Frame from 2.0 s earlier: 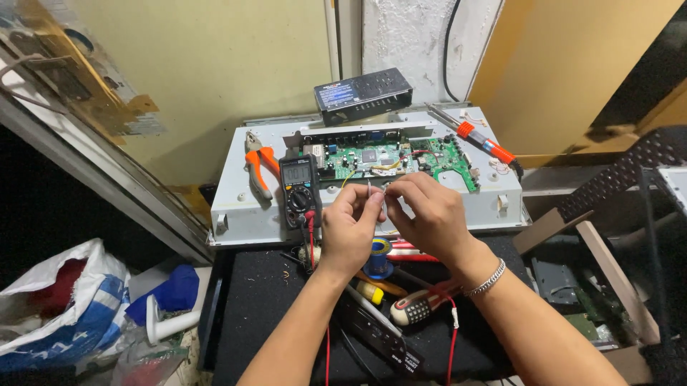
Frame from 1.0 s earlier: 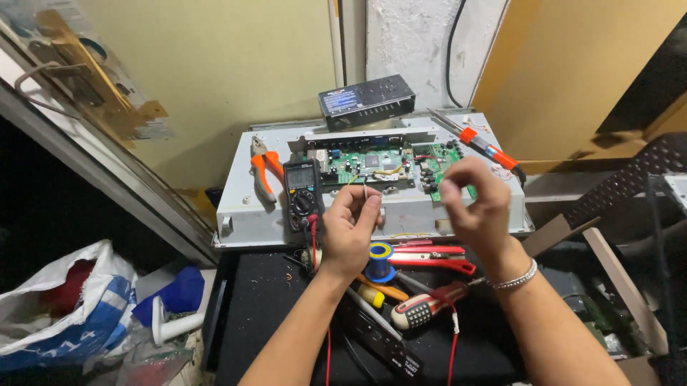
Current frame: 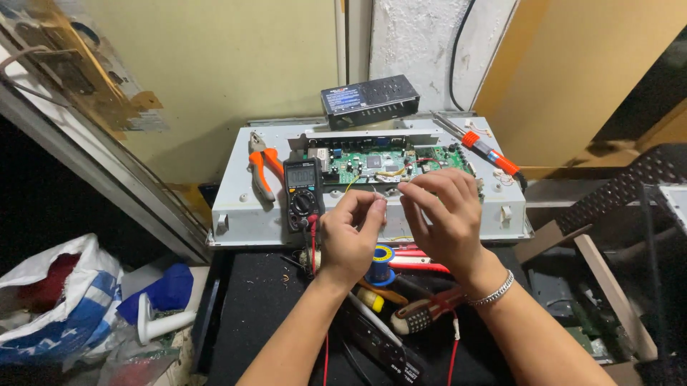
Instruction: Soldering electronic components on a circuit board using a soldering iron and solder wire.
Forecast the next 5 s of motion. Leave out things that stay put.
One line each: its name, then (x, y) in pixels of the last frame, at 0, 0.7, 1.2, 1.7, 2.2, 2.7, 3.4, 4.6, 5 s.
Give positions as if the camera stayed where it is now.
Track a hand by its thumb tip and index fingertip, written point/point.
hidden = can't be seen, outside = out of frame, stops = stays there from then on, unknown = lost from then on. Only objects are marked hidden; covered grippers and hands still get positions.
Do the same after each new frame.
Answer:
thin white wire: (380, 197) (388, 201) (391, 205) (393, 208) (397, 221) (377, 196) (382, 205) (392, 206) (393, 205)
left hand: (380, 201)/(386, 206) (383, 205)/(389, 213) (385, 209)/(392, 216) (390, 211)/(396, 220) (394, 225)/(399, 231) (376, 205)/(382, 212) (383, 210)/(387, 219) (386, 206)/(387, 218) (389, 204)/(390, 209)
right hand: (406, 189)/(397, 184) (397, 198)/(391, 199) (396, 206)/(389, 204) (400, 207)/(393, 207) (410, 190)/(414, 196) (552, 159)/(558, 156) (394, 204)/(383, 209) (401, 204)/(405, 212) (399, 203)/(399, 211)

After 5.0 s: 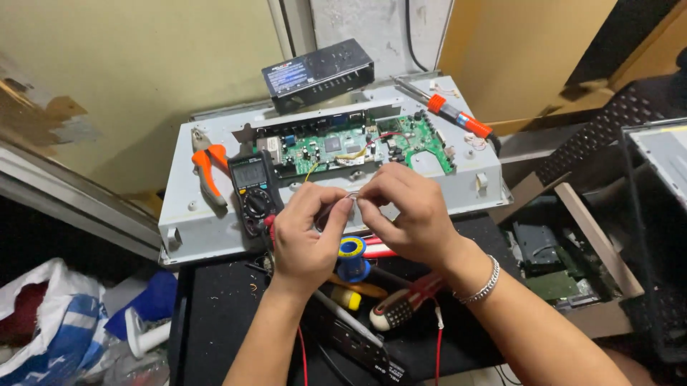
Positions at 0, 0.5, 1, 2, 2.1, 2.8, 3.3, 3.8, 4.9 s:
thin white wire: (352, 196) (342, 190) (343, 190) (342, 188) (342, 189) (345, 192) (325, 192) (338, 192) (351, 187)
left hand: (347, 196)/(350, 201) (339, 190)/(342, 200) (338, 192)/(343, 203) (339, 192)/(345, 199) (338, 193)/(344, 199) (336, 196)/(341, 199) (305, 197)/(313, 201) (345, 201)/(356, 209) (343, 193)/(347, 200)
right hand: (359, 193)/(360, 201) (370, 185)/(365, 188) (353, 192)/(344, 200) (356, 188)/(345, 194) (355, 189)/(344, 196) (354, 198)/(365, 209) (369, 192)/(365, 185) (355, 192)/(353, 192) (357, 182)/(360, 201)

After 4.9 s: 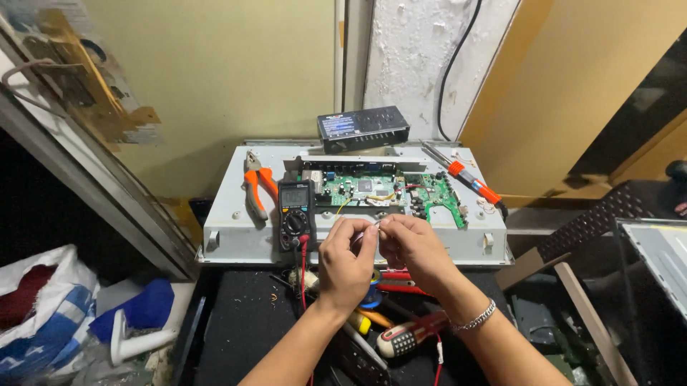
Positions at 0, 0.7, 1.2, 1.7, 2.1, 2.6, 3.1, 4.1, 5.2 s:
blue solder wire spool: (372, 292) (372, 292) (372, 292) (372, 292) (372, 292) (372, 292) (372, 292) (372, 292) (388, 227)
thin white wire: (377, 223) (371, 222) (367, 219) (347, 211) (347, 211) (347, 211) (348, 212) (351, 213) (361, 215)
left hand: (371, 226)/(373, 233) (365, 226)/(370, 230) (362, 222)/(366, 228) (346, 214)/(351, 217) (345, 214)/(349, 216) (343, 213)/(349, 217) (345, 214)/(351, 218) (348, 217)/(353, 219) (357, 218)/(365, 220)
right hand: (380, 221)/(381, 237) (382, 223)/(373, 224) (408, 210)/(406, 226) (404, 255)/(408, 255) (394, 248)/(396, 249) (393, 241)/(394, 236) (387, 252)/(395, 250) (374, 243)/(381, 238) (403, 213)/(392, 205)

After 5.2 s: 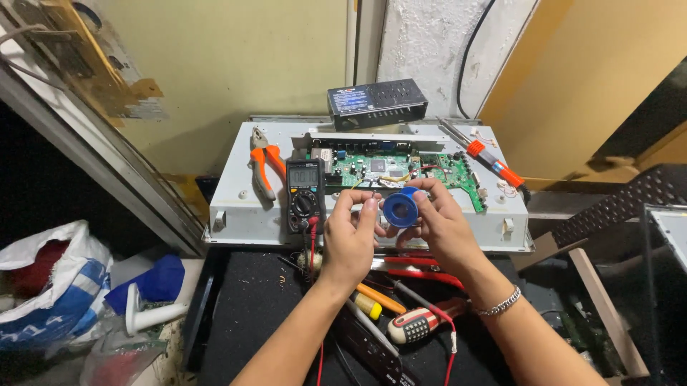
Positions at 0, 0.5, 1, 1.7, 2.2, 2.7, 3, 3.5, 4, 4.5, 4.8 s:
blue solder wire spool: (401, 209) (391, 226) (387, 214) (390, 196) stops
orange and black soldering iron: (479, 152) (479, 152) (479, 152) (479, 152) (477, 149) (525, 147) (506, 189) (498, 220) (486, 229) (479, 234) (479, 235)
thin white wire: (374, 196) (378, 201) (370, 195) (368, 192) (373, 193) (379, 204) (386, 210) (395, 227) (388, 225) stops
left hand: (370, 200)/(378, 201) (374, 203)/(377, 206) (368, 198)/(370, 201) (364, 195)/(365, 192) (369, 197)/(371, 197) (375, 208)/(380, 203) (386, 217)/(385, 217) (392, 230)/(394, 228) (387, 232)/(384, 232) stops
right hand: (418, 194)/(407, 186) (395, 203)/(387, 221) (399, 205)/(400, 214) (430, 179)/(425, 194) (491, 155)/(496, 147) (525, 164)/(536, 152) (503, 198)/(514, 187) (491, 224)/(501, 216) (479, 231)/(494, 229) (473, 235)/(489, 235) (473, 237)/(488, 235)

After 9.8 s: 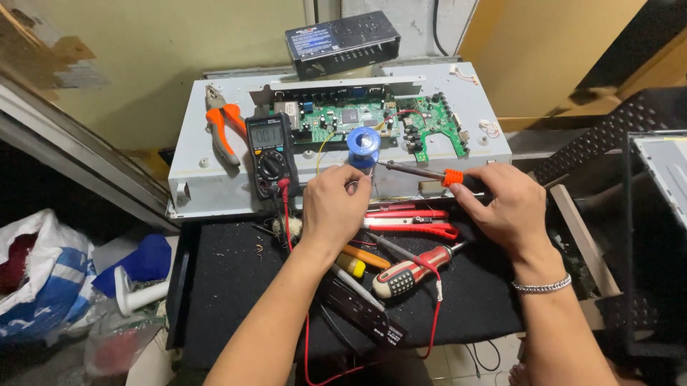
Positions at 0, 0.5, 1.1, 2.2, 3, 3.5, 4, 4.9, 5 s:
orange and black soldering iron: (457, 179) (455, 180) (453, 180) (452, 179) (481, 167) (466, 151) (393, 163) (372, 158) (374, 162)
thin white wire: (370, 173) (371, 174) (369, 171) (371, 171) (367, 166) (422, 204) (422, 191) (403, 184) (408, 190)
left hand: (365, 179)/(365, 186) (366, 180)/(365, 187) (364, 177)/(364, 182) (364, 177)/(365, 183) (363, 174)/(362, 181) (421, 208)/(421, 206) (419, 195)/(425, 193) (397, 188)/(405, 188) (405, 192)/(410, 192)
right hand: (452, 182)/(466, 178) (452, 183)/(462, 179) (450, 183)/(461, 177) (449, 182)/(460, 176) (475, 171)/(485, 167) (469, 169)/(479, 149) (417, 190)/(425, 168) (421, 209)/(402, 153) (424, 202)/(410, 153)

